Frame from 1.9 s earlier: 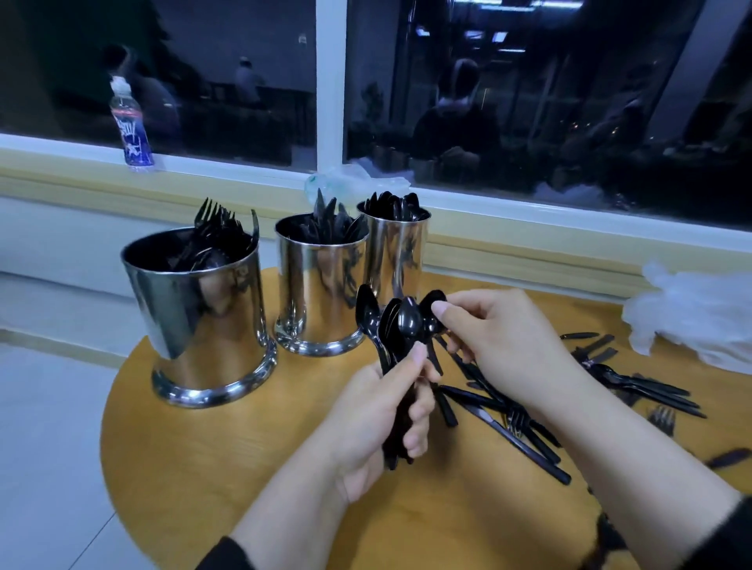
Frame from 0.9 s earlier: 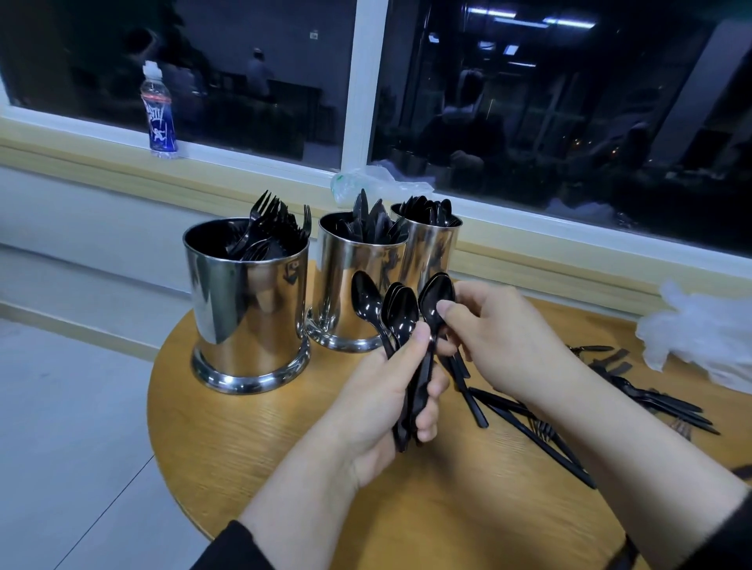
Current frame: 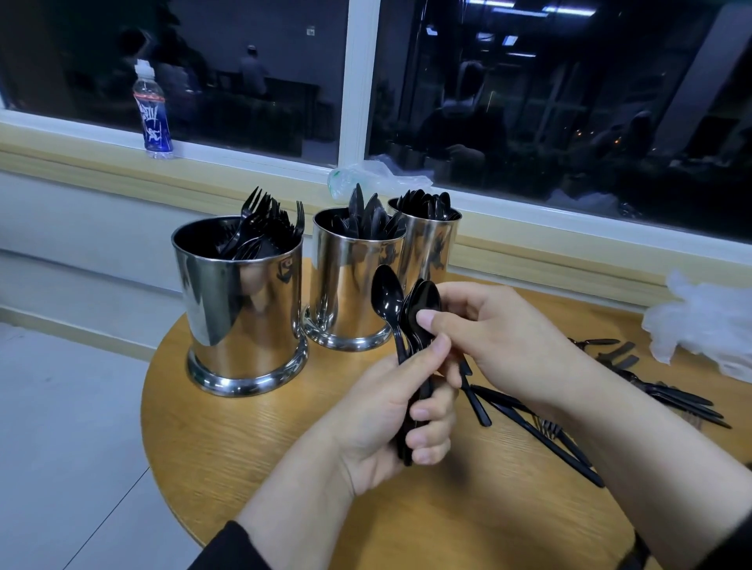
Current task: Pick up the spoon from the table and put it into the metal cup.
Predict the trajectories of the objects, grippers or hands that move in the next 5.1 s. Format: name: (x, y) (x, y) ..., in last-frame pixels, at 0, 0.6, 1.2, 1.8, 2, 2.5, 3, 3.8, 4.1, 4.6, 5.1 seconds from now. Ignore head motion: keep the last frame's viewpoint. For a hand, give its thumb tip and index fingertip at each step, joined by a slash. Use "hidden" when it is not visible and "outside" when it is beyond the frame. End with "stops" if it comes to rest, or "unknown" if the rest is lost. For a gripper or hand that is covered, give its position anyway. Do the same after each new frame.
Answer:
bunch of black plastic spoons: (414, 347) (434, 344) (447, 348) (439, 335) (433, 327) (434, 322) (435, 321) (426, 274) (473, 202) (474, 172) (449, 202)
left hand: (455, 336)/(460, 385) (428, 322)/(455, 362) (396, 319)/(412, 353) (427, 333)/(438, 368) (418, 325)/(430, 364) (418, 326)/(447, 303) (429, 330)/(456, 321) (410, 292)/(418, 293) (398, 265)/(409, 257) (440, 222)/(457, 227) (445, 231)/(462, 241)
right hand: (424, 315)/(424, 337) (444, 303)/(432, 313) (464, 308)/(455, 313) (458, 311)/(444, 316) (451, 314)/(439, 318) (447, 308)/(432, 309) (450, 315)/(425, 314) (431, 242)/(426, 244) (493, 162)/(490, 161) (494, 132)/(492, 129) (464, 187)/(458, 180)

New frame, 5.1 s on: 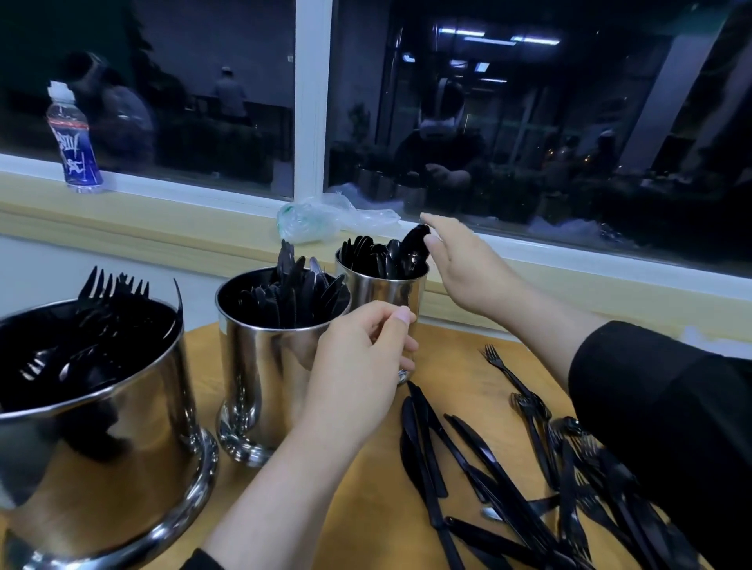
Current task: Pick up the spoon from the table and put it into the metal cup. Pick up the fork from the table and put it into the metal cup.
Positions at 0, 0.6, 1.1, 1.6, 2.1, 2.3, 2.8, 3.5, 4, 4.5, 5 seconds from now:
bunch of black plastic spoons: (411, 253) (395, 250) stops
left hand: (398, 308)/(423, 322) (433, 417)/(448, 440) outside outside outside outside outside outside outside outside outside
right hand: (428, 237)/(421, 225) (524, 371)/(504, 362) outside outside outside outside outside outside outside outside outside

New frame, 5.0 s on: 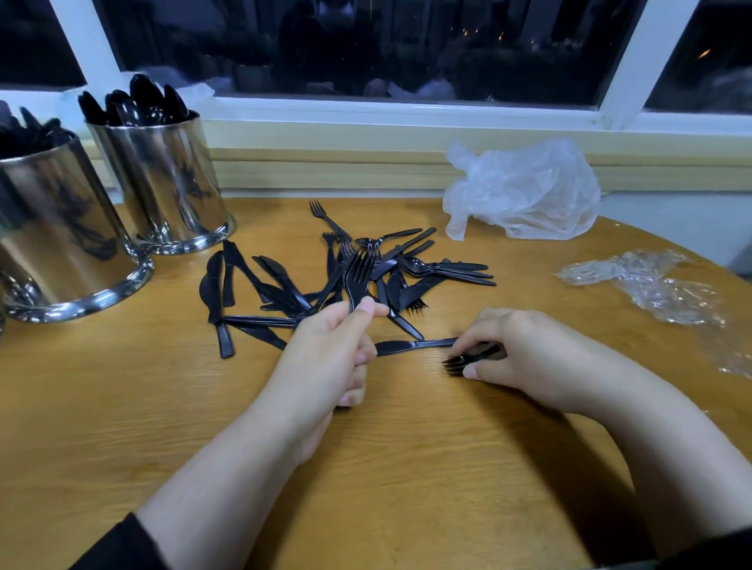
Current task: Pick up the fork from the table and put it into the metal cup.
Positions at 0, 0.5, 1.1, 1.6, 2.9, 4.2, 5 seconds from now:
bunch of black plastic forks: (356, 296) (351, 299) (317, 333) (199, 280) (279, 285) (173, 263) (240, 289)
black plastic fork: (476, 357) (454, 374) (336, 357) hidden hidden hidden hidden
black plastic fork: (274, 321) (274, 321) (274, 321) (274, 321) (283, 266) hidden hidden
left hand: (368, 299)/(391, 304) (359, 307)/(381, 303) (323, 330)/(350, 357) (204, 281)/(232, 280) (275, 290)/(304, 309) (184, 267)/(210, 293) (262, 297)/(272, 314)
right hand: (459, 367)/(445, 356) (443, 380)/(440, 369) (346, 299)/(354, 308) (327, 300)/(298, 289) (298, 268)/(303, 279) (316, 282)/(297, 280) (370, 223)/(369, 223)

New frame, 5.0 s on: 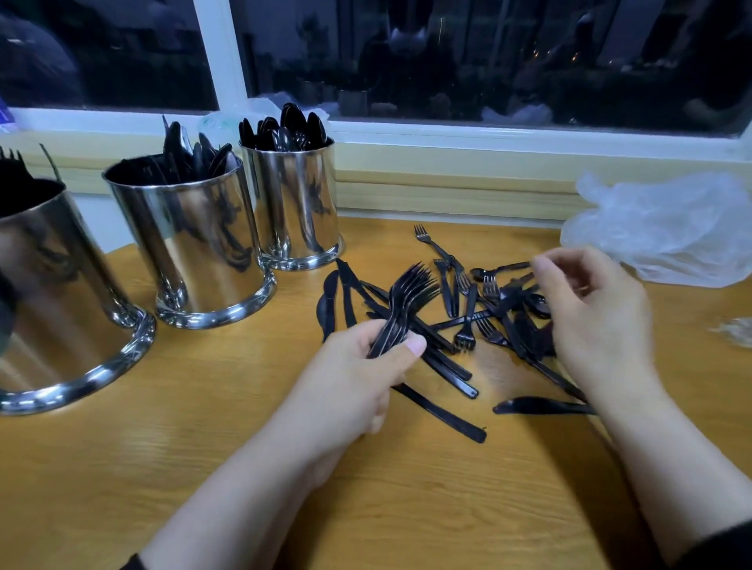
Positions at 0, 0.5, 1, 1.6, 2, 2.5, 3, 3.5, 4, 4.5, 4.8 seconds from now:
bunch of black plastic forks: (395, 323) (385, 304) (388, 306) (388, 307) (389, 308) (383, 304) (411, 292) (430, 312) (432, 314) (411, 304) (421, 304)
black plastic fork: (468, 320) (468, 320) (475, 337) (473, 336) (474, 337) (486, 283) (469, 303) hidden hidden hidden hidden
black plastic fork: (529, 358) (529, 358) (529, 358) (529, 358) (529, 358) (529, 358) (529, 358) (529, 358) (591, 365) (578, 314) (523, 335)
left hand: (420, 334)/(421, 351) (396, 306)/(411, 317) (398, 308)/(413, 322) (399, 309)/(412, 322) (402, 312)/(414, 325) (398, 311)/(408, 324) (420, 300)/(435, 314) (451, 326)/(441, 355) (450, 328)/(450, 344) (430, 311)/(435, 326) (445, 303)/(438, 339)
right hand: (529, 262)/(530, 263) (478, 320)/(459, 300) (451, 340)/(440, 334) (451, 339)/(432, 330) (445, 349)/(436, 329) (471, 282)/(460, 283) (468, 272)/(472, 291) (523, 346)/(540, 354) (529, 372)/(551, 372) (498, 328)/(517, 345) (457, 337)/(465, 361)

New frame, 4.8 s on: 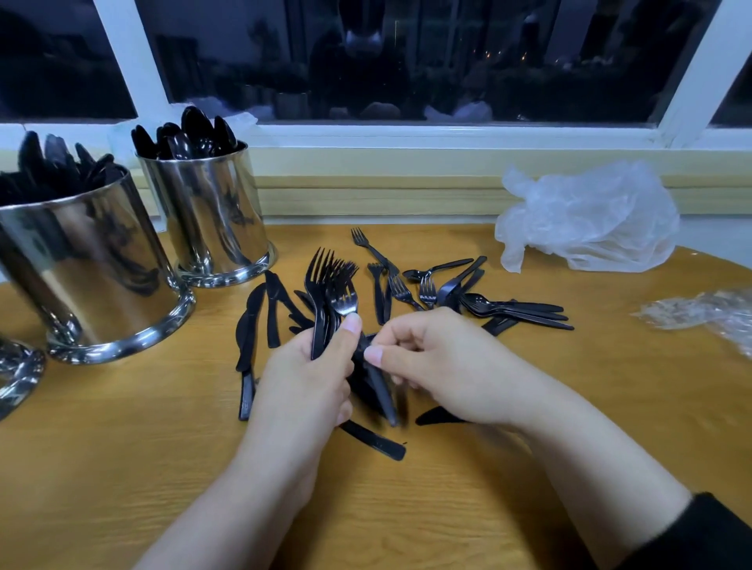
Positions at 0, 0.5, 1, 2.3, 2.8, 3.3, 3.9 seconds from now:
bunch of black plastic forks: (325, 317) (345, 325) (368, 324) (366, 327) (367, 326) (366, 326) (334, 323)
black plastic fork: (367, 358) (375, 325) hidden hidden hidden hidden hidden
black plastic fork: (511, 310) (507, 310) (505, 309) (504, 317) (498, 318) (497, 315) (457, 288)
left hand: (352, 315)/(347, 354) (365, 315)/(364, 355) (398, 324)/(388, 357) (394, 329)/(388, 350) (392, 331)/(387, 347) (390, 331)/(387, 346) (361, 309)/(367, 330)
right hand: (366, 349)/(377, 375) (436, 296)/(444, 319) (509, 301)/(502, 298) (507, 291)/(510, 299) (492, 318)/(491, 313) (502, 315)/(493, 307) (465, 288)/(457, 285)

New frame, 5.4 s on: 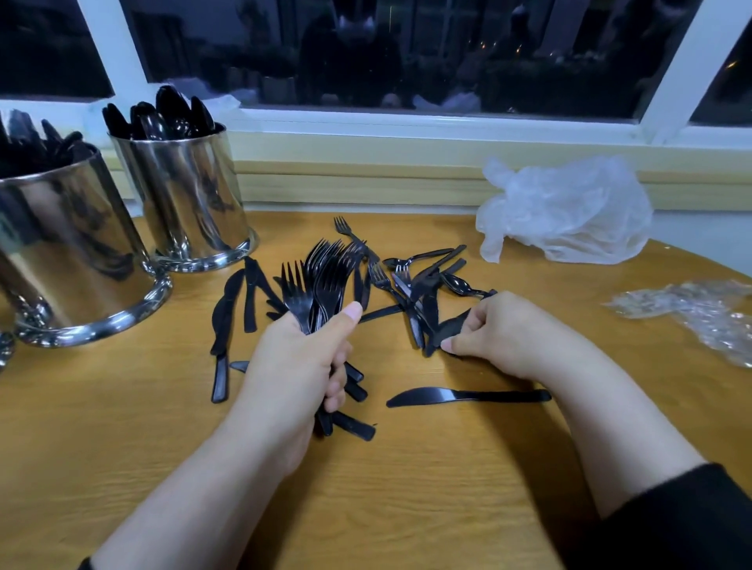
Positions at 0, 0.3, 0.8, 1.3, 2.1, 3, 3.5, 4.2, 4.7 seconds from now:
bunch of black plastic forks: (315, 315) (318, 316) (315, 312) (304, 301) (282, 296) (279, 292) (274, 292) (262, 288) (255, 292)
black plastic fork: (425, 324) (423, 323) (397, 352) (400, 323) hidden hidden hidden hidden hidden
black plastic fork: (410, 306) (410, 306) (410, 306) (410, 306) (410, 306) (390, 309) (392, 288) (273, 294) (261, 298)
left hand: (356, 300)/(333, 341) (360, 303)/(337, 350) (353, 300)/(332, 344) (334, 290)/(343, 353) (316, 285)/(297, 317) (311, 283)/(298, 315) (307, 281)/(296, 325) (297, 271)/(291, 301) (287, 286)/(294, 292)
right hand: (437, 342)/(466, 347) (441, 345)/(463, 345) (435, 342)/(447, 340) (440, 269)/(431, 241) (395, 264)/(422, 286) (361, 274)/(370, 264) (360, 255)/(372, 257) (297, 222)/(315, 247) (333, 270)/(374, 270)

